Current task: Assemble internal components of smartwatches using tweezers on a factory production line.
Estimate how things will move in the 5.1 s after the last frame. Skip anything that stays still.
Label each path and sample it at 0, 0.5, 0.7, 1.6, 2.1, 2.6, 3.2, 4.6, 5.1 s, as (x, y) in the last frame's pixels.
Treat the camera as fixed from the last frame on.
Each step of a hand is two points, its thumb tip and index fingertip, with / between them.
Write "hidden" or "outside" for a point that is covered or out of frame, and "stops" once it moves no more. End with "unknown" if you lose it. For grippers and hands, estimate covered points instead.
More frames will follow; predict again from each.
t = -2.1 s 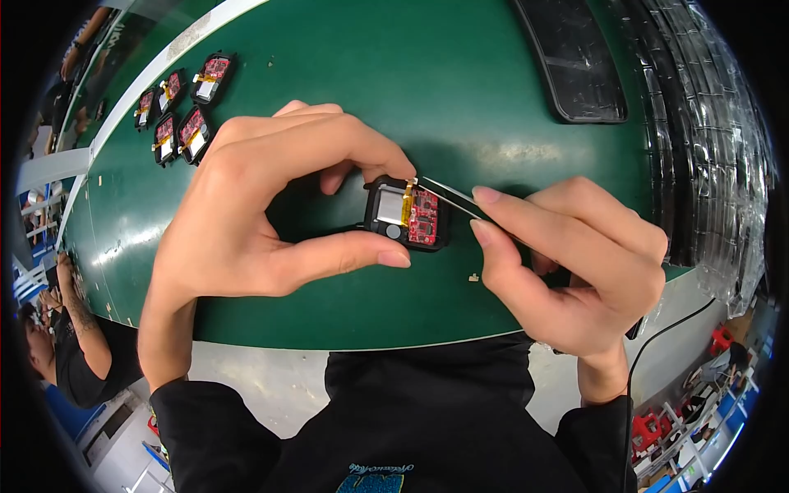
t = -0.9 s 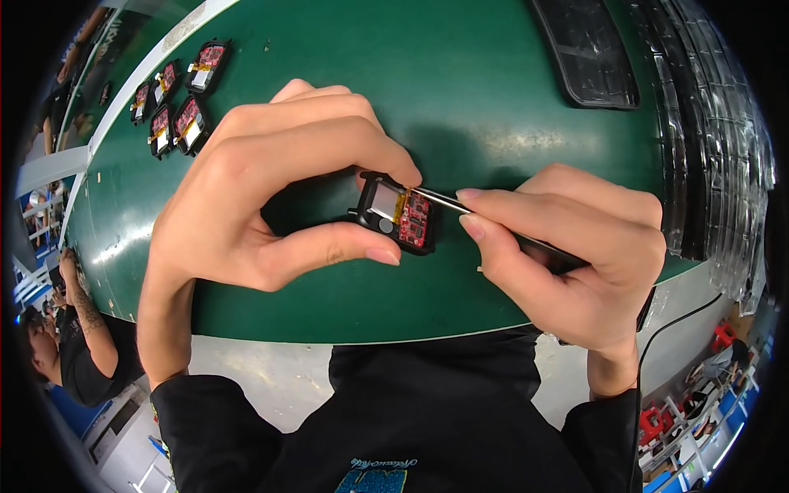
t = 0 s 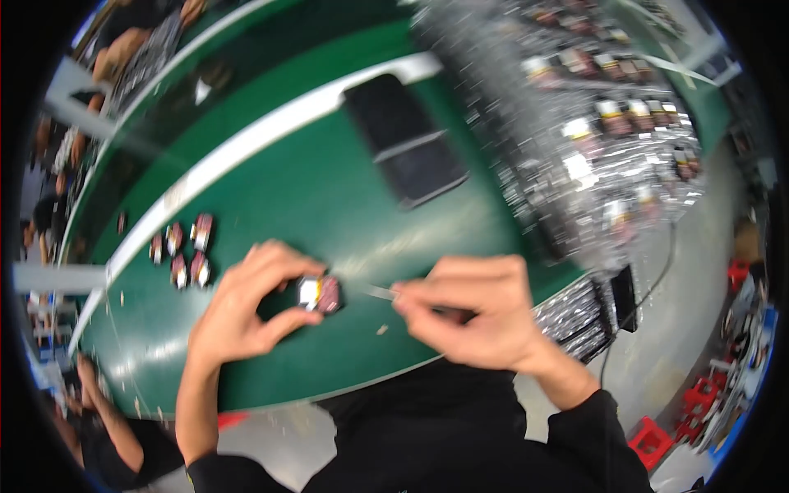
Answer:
metal tweezers: (387, 293) (418, 282) (405, 286) (419, 282) (385, 283) (371, 295) (365, 294) (372, 306) (385, 280)
open smartwatch case with red circuit board: (318, 293) (637, 182) (662, 170) (668, 179) stops
open smartwatch case with red circuit board: (201, 230) (201, 230) (201, 230) (261, 243) (342, 298) (345, 310) (343, 308) (340, 321) (335, 307)
left hand: (317, 321)/(313, 269) (603, 206)/(635, 149) (648, 181)/(669, 144) (262, 271)/(257, 231) (337, 332)/(336, 276) (345, 350)/(336, 282) (344, 351)/(326, 283) (338, 362)/(328, 299) (336, 337)/(331, 284)
right hand: (404, 298)/(395, 290) (407, 287)/(402, 276) (398, 292)/(391, 279) (420, 287)/(415, 269) (400, 290)/(391, 277) (391, 300)/(377, 291) (391, 299)/(370, 284) (395, 309)/(377, 298) (402, 288)/(396, 276)

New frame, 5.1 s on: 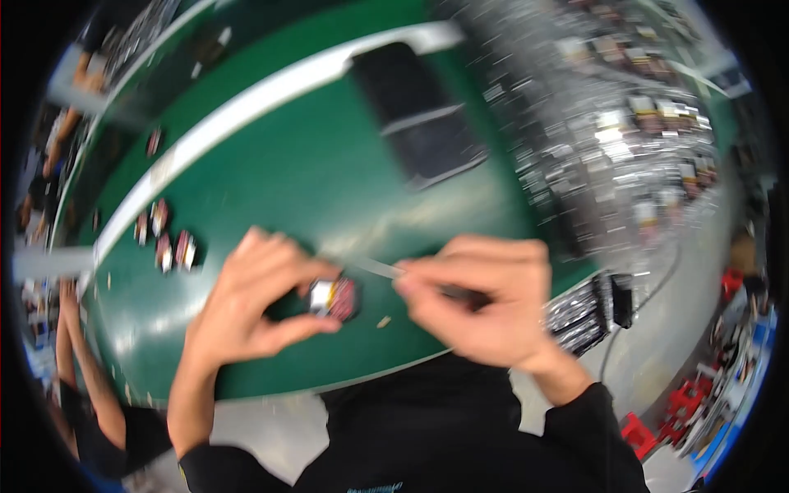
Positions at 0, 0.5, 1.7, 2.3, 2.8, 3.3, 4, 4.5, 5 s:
metal tweezers: (390, 271) (408, 257) (414, 256) (393, 268) (372, 272) (367, 271) (370, 281) (364, 285) (412, 256)
open smartwatch case with red circuit board: (332, 297) (680, 203) stops
open smartwatch case with red circuit board: (154, 142) (154, 142) (298, 227) (334, 274) (341, 288) (339, 286) (334, 297) (329, 299) (322, 265)
left hand: (333, 330)/(328, 272) (625, 236)/(658, 156) (302, 254)/(306, 183) (324, 310)/(319, 250) (332, 331)/(326, 258) (330, 329)/(319, 257) (327, 343)/(318, 267) (322, 335)/(317, 273) (318, 295)/(322, 242)
right hand: (409, 281)/(403, 268) (399, 263)/(393, 248) (417, 261)/(414, 243) (409, 274)/(403, 258) (392, 281)/(382, 270) (398, 279)/(379, 258) (400, 286)/(379, 275) (391, 287)/(373, 279) (409, 261)/(406, 246)

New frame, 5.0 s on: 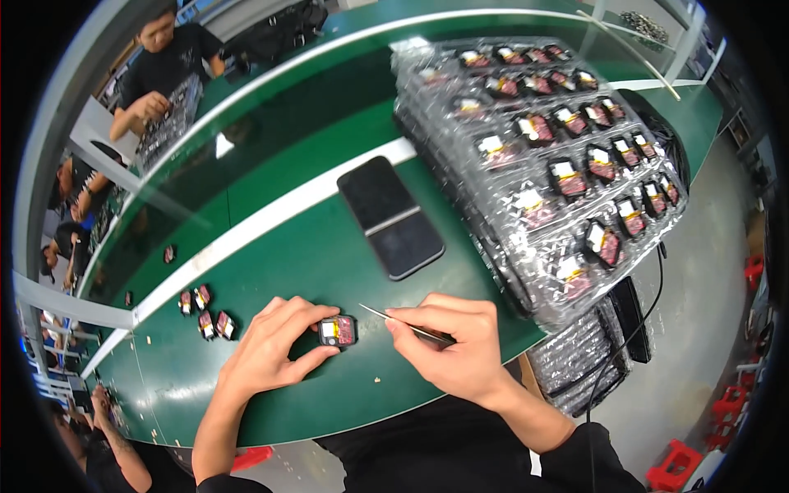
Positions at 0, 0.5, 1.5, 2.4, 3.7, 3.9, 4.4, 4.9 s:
metal tweezers: (397, 320) (396, 310) (395, 314) (378, 334) (367, 337) (364, 335) (370, 341) (368, 343)
open smartwatch case with red circuit board: (335, 330) (427, 52) (433, 61) stops
open smartwatch case with red circuit board: (169, 254) (169, 254) (179, 233) (336, 347) (342, 346) (341, 347) (336, 352) (337, 355)
left hand: (333, 354)/(335, 313) (419, 54)/(432, 31) (197, 231)/(185, 221) (342, 370)/(336, 324) (342, 379)/(333, 323) (340, 380)/(330, 322) (334, 393)/(330, 329) (337, 394)/(331, 335)
right hand: (396, 324)/(392, 313) (391, 314)/(387, 300) (397, 315)/(393, 304) (392, 337)/(386, 327) (391, 342)/(372, 327) (390, 339)/(370, 326) (392, 346)/(374, 337) (390, 345)/(373, 338)

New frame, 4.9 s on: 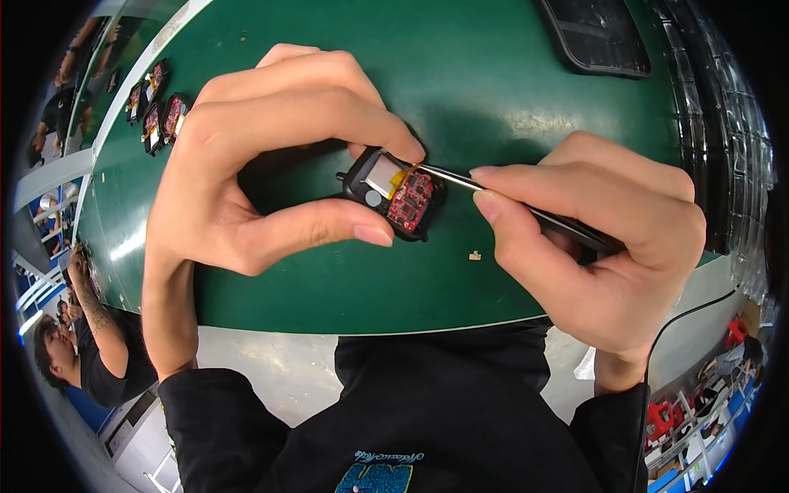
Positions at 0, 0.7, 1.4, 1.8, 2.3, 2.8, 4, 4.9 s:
metal tweezers: (469, 182) (467, 183) (461, 179) (465, 184) (513, 160) (549, 161) (546, 147) (501, 150)
open smartwatch case with red circuit board: (393, 194) (395, 193) (393, 192) (395, 195) (394, 175) hidden hidden hidden
open smartwatch case with red circuit board: (125, 46) (125, 46) (125, 46) (125, 46) (125, 46) (125, 46) outside (378, 139)
left hand: (377, 283)/(384, 148) (381, 272)/(387, 145) (384, 273)/(384, 145) (383, 259)/(388, 152) (370, 229)/(398, 126) unknown
right hand: (508, 200)/(490, 176) (510, 199)/(495, 178) (503, 194)/(485, 176) (498, 198)/(485, 183) (531, 176)/(529, 154) (538, 163)/(540, 136) (544, 159)/(549, 132) (526, 168)/(525, 136)

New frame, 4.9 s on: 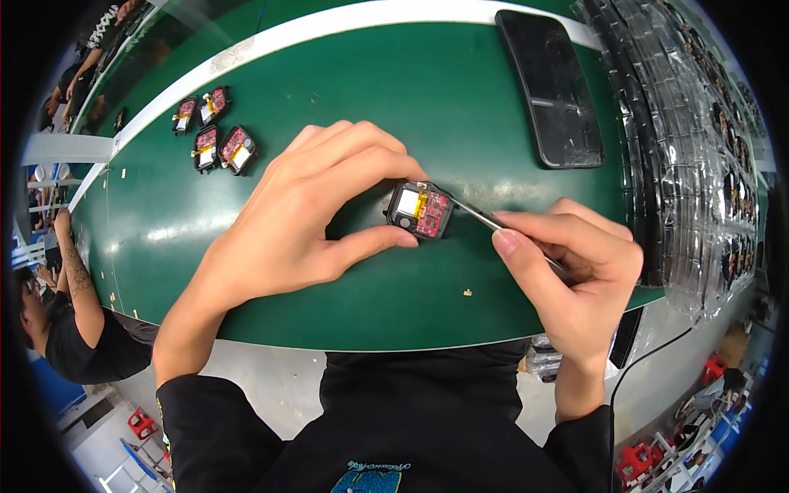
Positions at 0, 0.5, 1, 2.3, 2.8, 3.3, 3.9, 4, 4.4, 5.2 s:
metal tweezers: (491, 222) (468, 229) (465, 222) (458, 232) (458, 234) (476, 223) (460, 232) (458, 231) (456, 225) (460, 240)
open smartwatch case with red circuit board: (419, 210) (421, 227) (419, 223) (409, 235) (407, 232) (410, 230) (410, 230) (414, 229) (417, 229) (406, 240)
left hand: (397, 245)/(411, 177) (398, 276)/(415, 194) (396, 275)/(409, 190) (387, 288)/(400, 202) (387, 290)/(403, 200) (383, 281)/(405, 187) (387, 278)/(407, 193) (386, 275)/(405, 194) (386, 277)/(402, 197) (381, 287)/(402, 207)
right hand: (506, 235)/(508, 214) (486, 245)/(482, 225) (484, 244)/(480, 216) (476, 250)/(470, 227) (478, 252)/(473, 232) (490, 245)/(489, 218) (484, 248)/(479, 222) (480, 248)/(476, 222) (478, 242)/(469, 222) (485, 255)/(473, 234)

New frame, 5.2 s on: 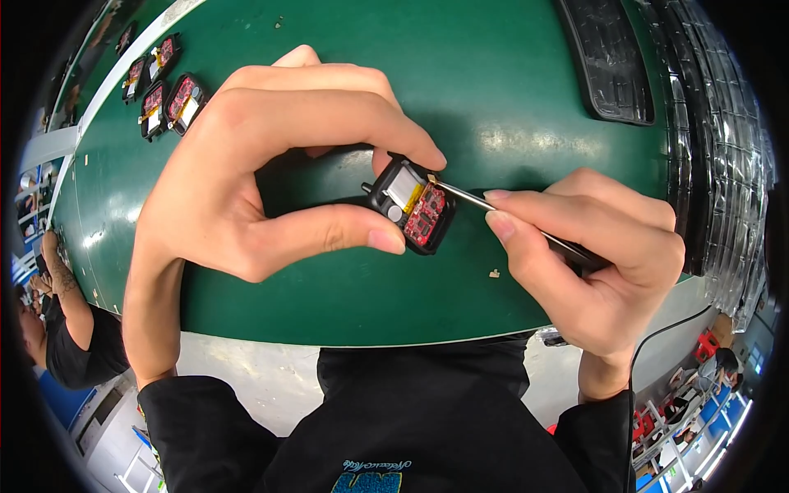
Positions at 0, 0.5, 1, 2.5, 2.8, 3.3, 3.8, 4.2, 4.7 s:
metal tweezers: (483, 203) (486, 206) (491, 206) (548, 182) (563, 193) (557, 187) (551, 186) (531, 207) (505, 198)
open smartwatch case with red circuit board: hidden hidden hidden hidden hidden outside (444, 167) (444, 199) (439, 203)
left hand: (378, 271)/(403, 158) (390, 271)/(406, 173) (386, 268)/(410, 173) unknown
right hand: (514, 225)/(503, 198) (515, 228)/(505, 202) (518, 228)/(509, 199) (542, 183)/(542, 155) (556, 190)/(562, 165) (552, 187)/(552, 169) (552, 196)/(558, 169) (547, 213)/(545, 193) (528, 220)/(526, 198)

